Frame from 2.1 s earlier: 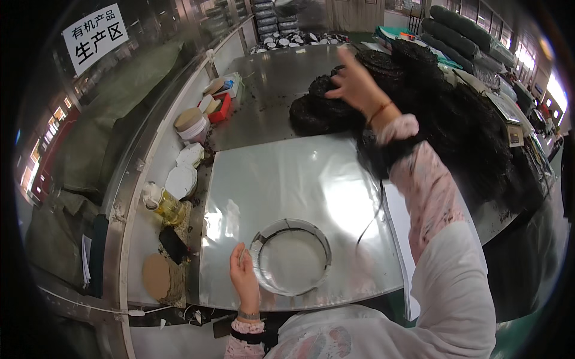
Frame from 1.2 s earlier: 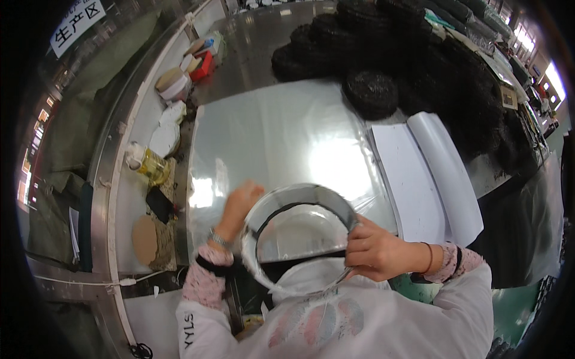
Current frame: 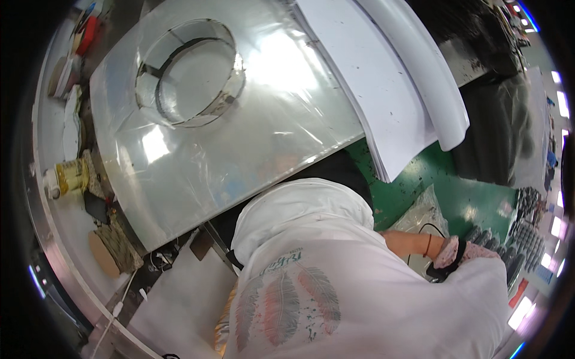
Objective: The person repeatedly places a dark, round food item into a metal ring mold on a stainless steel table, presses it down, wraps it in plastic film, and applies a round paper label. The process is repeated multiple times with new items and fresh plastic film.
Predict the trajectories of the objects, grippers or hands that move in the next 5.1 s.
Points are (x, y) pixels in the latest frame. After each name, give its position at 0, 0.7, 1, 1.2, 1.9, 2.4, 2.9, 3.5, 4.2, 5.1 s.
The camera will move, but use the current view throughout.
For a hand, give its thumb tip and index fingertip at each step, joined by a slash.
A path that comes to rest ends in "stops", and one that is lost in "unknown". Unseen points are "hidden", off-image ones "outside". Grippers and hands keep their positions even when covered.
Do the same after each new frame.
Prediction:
clear plastic film sheet: (225, 112) (225, 112) (225, 112) (225, 112) (225, 112) (225, 112) (225, 112) (225, 112) (208, 92) (225, 117)
brown cardboard disc: (103, 254) (103, 254) (103, 254) (103, 254) (103, 254) (104, 255) (106, 257) (178, 77) hidden hidden
round dried seaweed cake: outside outside outside outside outside outside outside outside (196, 75) (239, 111)
left hand: (251, 255)/(250, 257) (263, 261)/(261, 262) (253, 295)/(251, 291) (192, 239)/(195, 239) (120, 227)/(111, 221) (112, 251)/(106, 252) (106, 264)/(105, 265) (196, 101)/(196, 89) (208, 110)/(167, 68) (322, 221)/(323, 193)
right hand: (375, 258)/(367, 246) (375, 259)/(363, 248) (381, 253)/(373, 252) (364, 171)/(367, 167) outside outside outside (255, 15)/outside (225, 87)/(185, 46) (265, 135)/(232, 84)

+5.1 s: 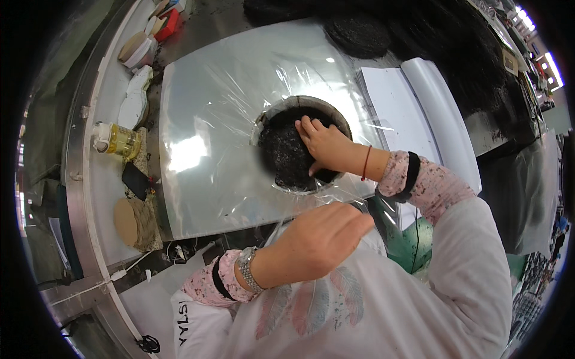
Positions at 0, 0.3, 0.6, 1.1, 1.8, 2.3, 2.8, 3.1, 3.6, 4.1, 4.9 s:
metal ring mold: (302, 144) (302, 144) (302, 144) (305, 152) (305, 156) (307, 152) stops
round dried seaweed cake: (358, 34) (358, 34) (358, 34) (358, 34) (359, 34) (356, 30) (303, 142) (306, 147) (306, 147) hidden hidden
round dried seaweed cake: hidden hidden hidden hidden hidden hidden (352, 32) (352, 32) (354, 37) (312, 113) (305, 142)
left hand: (356, 238)/(365, 214) (343, 217)/(339, 213) (360, 240)/(363, 230) (317, 175)/(324, 141) (324, 188)/(323, 164) (314, 174)/(316, 157) (310, 183)/(288, 127) (311, 186)/(293, 134) (312, 186)/(298, 125) (277, 131)/(242, 87) (293, 130)/(253, 98)
right hand: (315, 173)/(300, 124) (315, 173)/(300, 123) (309, 169)/(297, 122) (352, 114)/(362, 112) (354, 61)/(361, 33) (369, 31)/(366, 15) (334, 190)/(322, 153) (333, 154)/(315, 138) (358, 58)/(354, 34) (363, 130)/(359, 98) (323, 123)/(332, 107)

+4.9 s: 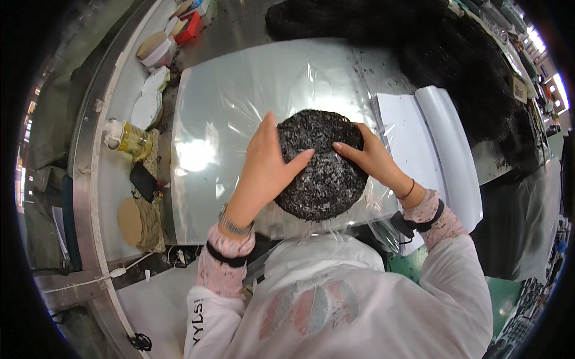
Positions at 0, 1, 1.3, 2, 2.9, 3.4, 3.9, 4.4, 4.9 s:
round dried seaweed cake: (318, 164) (321, 172) (330, 176) (323, 165) (319, 172) stops
left hand: (306, 151)/(270, 116) (329, 190)/(320, 185) (308, 136)/(286, 107) (306, 148)/(297, 115) (317, 187)/(315, 181) (296, 192)/(300, 190) (247, 212)/(243, 207) (249, 248)/(250, 233) (326, 267)/(337, 256)
right hand: (336, 146)/(345, 130) (344, 146)/(350, 126) (330, 137)/(319, 105) (337, 144)/(345, 136) (313, 172)/(307, 152) (306, 200)/(294, 164) (303, 195)/(291, 158) unknown

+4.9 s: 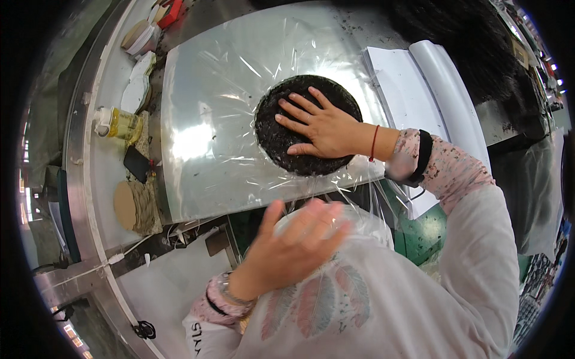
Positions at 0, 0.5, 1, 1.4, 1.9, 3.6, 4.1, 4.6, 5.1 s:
metal ring mold: (309, 126) (319, 148) (309, 145) stops
clear plastic film sheet: (305, 126) (312, 144) (320, 138) (324, 134) (311, 127) (304, 141) stops
round dried seaweed cake: (309, 126) (319, 147) (323, 153) (321, 151) (314, 149) (304, 142) stops
curled white label backing sheet: (451, 103) (451, 103) (451, 103) (451, 103) (451, 103) (451, 103) (459, 105) (451, 94) (444, 89)
left hand: (322, 230)/(333, 216) (302, 211)/(270, 169) (321, 169)/(313, 138) (313, 174)/(313, 151) (332, 169)/(312, 132) (327, 173)/(298, 113) (326, 162)/(323, 135) stops
right hand: (291, 152)/(278, 116) (306, 177)/(289, 138) (352, 170)/(336, 163) (359, 206)/(361, 165) (388, 117)/(377, 108) (303, 120)/(292, 99) (469, 105)/(475, 97) (422, 86)/(420, 79) (447, 73)/(447, 76)

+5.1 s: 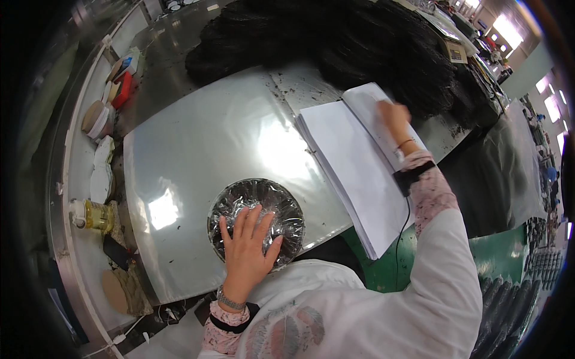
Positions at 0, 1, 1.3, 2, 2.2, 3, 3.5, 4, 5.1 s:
metal ring mold: (256, 225) (256, 225) (256, 225) (256, 225) (256, 225) (265, 223) (272, 231) (200, 265) (241, 208)
curled white label backing sheet: (385, 124) (395, 143) stops
clear plastic film sheet: hidden hidden hidden hidden hidden (205, 204) (205, 204) (205, 204) (208, 184)
left hand: (278, 239)/(269, 215) (283, 247)/(269, 217) (274, 265)/(260, 221) (237, 257)/(229, 234) (244, 250)/(233, 226) (208, 208)/(212, 198) (229, 214)/(228, 203) (137, 270)/(131, 256) (240, 270)/(230, 260)
right hand: (384, 107)/(385, 110) (292, 256)/(273, 225) (252, 234)/(242, 199) (250, 251)/(233, 213) (249, 257)/(230, 219) (275, 296)/(250, 257) (262, 265)/(240, 227) (326, 200)/(308, 175) (284, 242)/(280, 230)

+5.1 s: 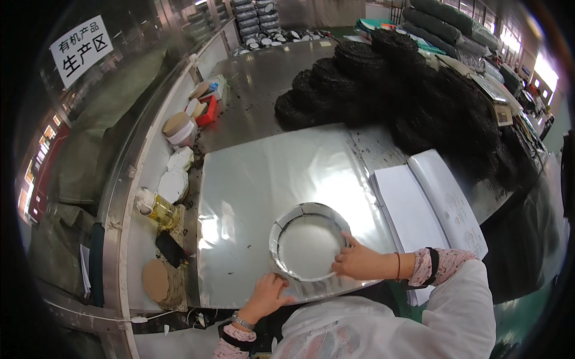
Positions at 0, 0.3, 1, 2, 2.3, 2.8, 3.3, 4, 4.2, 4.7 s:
metal ring mold: (310, 242) (325, 243) (298, 213) stops
stack of dried seaweed cakes: hidden hidden hidden (481, 134) (480, 127) (498, 118) (446, 141) (397, 197) stops
left hand: (293, 295)/(286, 284) (288, 292)/(284, 285) (268, 280)/(262, 259) (262, 296)/(257, 277) (263, 294)/(260, 287) (259, 297)/(258, 286) (226, 285)/(222, 277) (171, 290)/(159, 283) stops
right hand: (341, 277)/(341, 267) (356, 273)/(356, 267) (342, 256)/(335, 244) (465, 146)/(472, 119) (467, 138)/(469, 115) (493, 124)/(498, 111) (448, 183)/(458, 160) (410, 215)/(410, 186) (412, 208)/(413, 182) (412, 225)/(407, 194)

